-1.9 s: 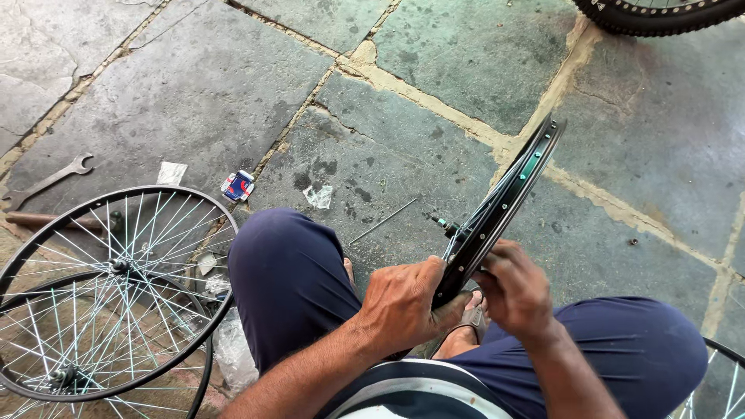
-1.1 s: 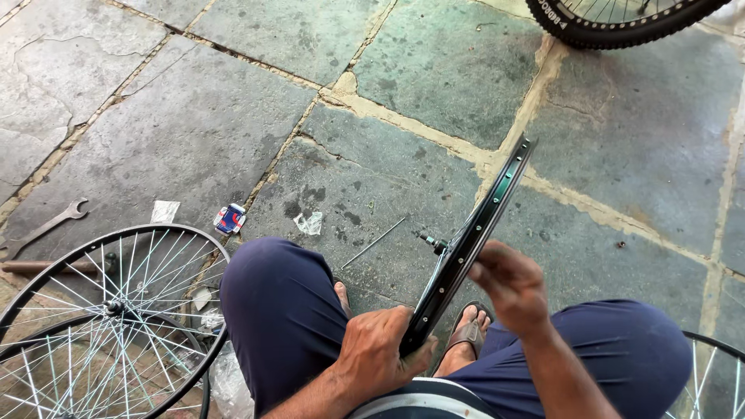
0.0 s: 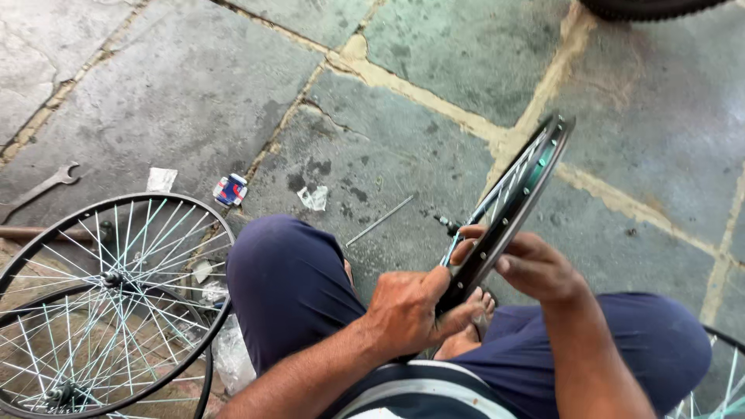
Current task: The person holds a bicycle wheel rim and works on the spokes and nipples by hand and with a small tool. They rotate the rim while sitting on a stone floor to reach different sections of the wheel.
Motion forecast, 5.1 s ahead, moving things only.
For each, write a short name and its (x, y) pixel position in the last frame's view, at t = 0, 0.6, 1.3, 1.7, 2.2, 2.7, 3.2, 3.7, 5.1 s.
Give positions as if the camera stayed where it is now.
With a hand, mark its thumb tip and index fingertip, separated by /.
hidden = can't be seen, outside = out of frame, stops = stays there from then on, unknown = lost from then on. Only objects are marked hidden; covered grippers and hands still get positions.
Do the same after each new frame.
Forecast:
black-rimmed spoked bicycle wheel: (502, 212) (496, 215) (497, 215) (499, 213) (489, 211) (482, 219) (487, 213) stops
small metal spoke wrench: hidden hidden hidden hidden (492, 255) (492, 230) hidden hidden hidden
left hand: (479, 309)/(440, 292) (475, 312)/(433, 298) (474, 310)/(438, 293) (475, 308)/(434, 296) (469, 305)/(432, 292) (492, 249)/(469, 219) (470, 297)/(450, 248) (471, 297)/(449, 249) (472, 302)/(441, 266)
right hand: (489, 271)/(463, 245) (455, 241)/(465, 220) (472, 259)/(470, 246) (465, 246)/(485, 242) (474, 257)/(471, 246) (498, 245)/(501, 228) (476, 247)/(474, 222) (488, 246)/(485, 224) (466, 265)/(480, 245)

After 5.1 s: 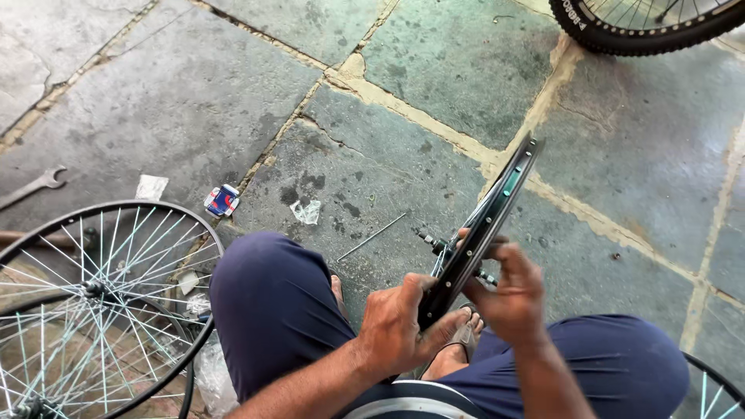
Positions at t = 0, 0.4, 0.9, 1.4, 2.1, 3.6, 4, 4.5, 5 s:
black-rimmed spoked bicycle wheel: (478, 230) (483, 234) (484, 236) (489, 237) (493, 237) (490, 240) (495, 233) (490, 238) (490, 243)
left hand: (466, 321)/(436, 284) (468, 322)/(439, 289) (467, 321)/(439, 288) (469, 330)/(439, 298) (469, 329)/(441, 299) (467, 330)/(440, 300) (467, 328)/(440, 297) (469, 322)/(438, 295) (495, 293)/(487, 211)
right hand: (460, 284)/(474, 264) (450, 262)/(463, 241) (451, 244)/(457, 218) (463, 253)/(480, 265) (460, 269)/(470, 244) (482, 275)/(477, 257) (487, 264)/(467, 246) (453, 258)/(484, 260) (491, 271)/(483, 254)

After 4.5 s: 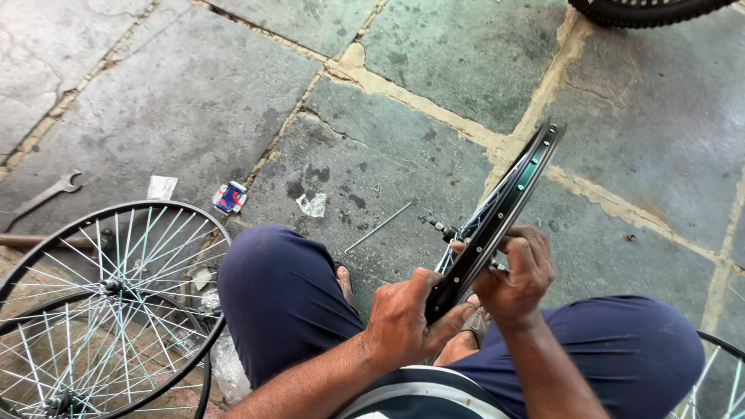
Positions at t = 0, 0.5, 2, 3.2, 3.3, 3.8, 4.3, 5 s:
left hand: (473, 308)/(441, 282) (499, 278)/(489, 193) (475, 327)/(443, 303) (476, 325)/(447, 301) (479, 325)/(447, 299) (474, 319)/(445, 293) stops
right hand: (457, 243)/(488, 244) (498, 254)/(489, 237) (462, 257)/(482, 238) (503, 272)/(498, 250) (506, 269)/(479, 240) (453, 269)/(448, 246) (484, 269)/(464, 247) (472, 274)/(464, 244)

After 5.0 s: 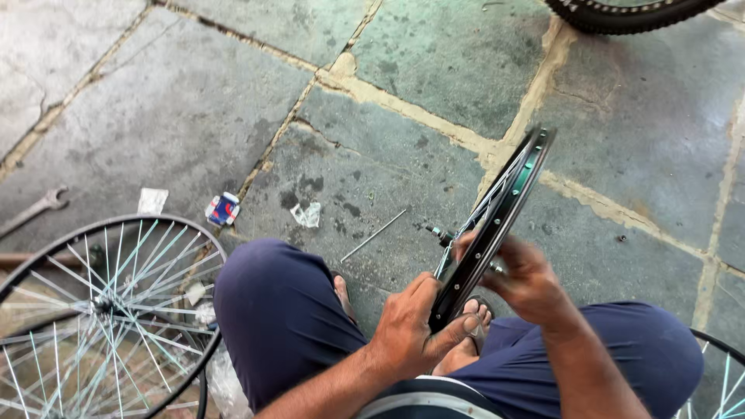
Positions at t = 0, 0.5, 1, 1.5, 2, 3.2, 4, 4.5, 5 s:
left hand: (475, 319)/(443, 300) (474, 323)/(443, 305) (473, 322)/(438, 304) (474, 324)/(443, 303) (474, 323)/(442, 304) (476, 325)/(444, 306) (461, 310)/(455, 234) (470, 326)/(423, 235) (467, 319)/(422, 252)
right hand: (471, 278)/(463, 248) (492, 264)/(479, 242) (463, 260)/(480, 257) (463, 278)/(466, 248) (490, 264)/(468, 240) (447, 251)/(483, 253) (481, 258)/(481, 239) (471, 252)/(487, 255) (460, 277)/(454, 251)

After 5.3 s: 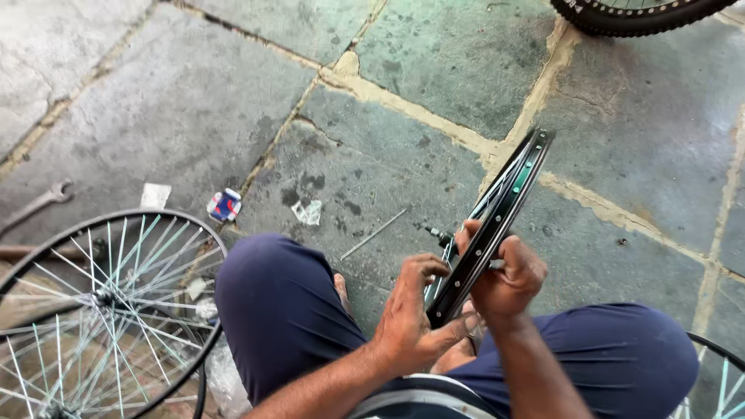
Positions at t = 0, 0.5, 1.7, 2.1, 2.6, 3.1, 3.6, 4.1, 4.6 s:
left hand: (473, 323)/(443, 265) (471, 321)/(446, 283) (472, 320)/(440, 304) (471, 321)/(442, 303) (470, 323)/(444, 311) (469, 322)/(446, 307) (470, 319)/(445, 305) (470, 322)/(440, 309) (474, 317)/(445, 304)
right hand: (461, 243)/(482, 256) (451, 244)/(452, 235) (443, 268)/(442, 249) (474, 291)/(457, 254) (481, 284)/(482, 253) (476, 256)/(496, 240) (446, 255)/(445, 240) (455, 260)/(479, 261) (464, 260)/(475, 239)

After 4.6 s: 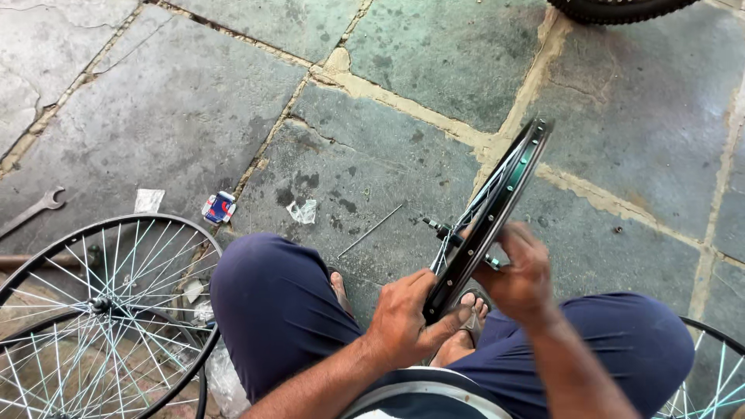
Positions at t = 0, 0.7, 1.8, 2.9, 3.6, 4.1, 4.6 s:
left hand: (470, 313)/(441, 301) (466, 320)/(442, 307) (476, 327)/(441, 238) (471, 320)/(436, 292) (470, 319)/(431, 307) (474, 319)/(436, 305) (467, 306)/(428, 305)
right hand: (459, 256)/(469, 234) (457, 262)/(463, 241) (461, 249)/(476, 241) (442, 241)/(446, 221) (484, 268)/(476, 248) (442, 280)/(434, 261) (459, 275)/(441, 255)

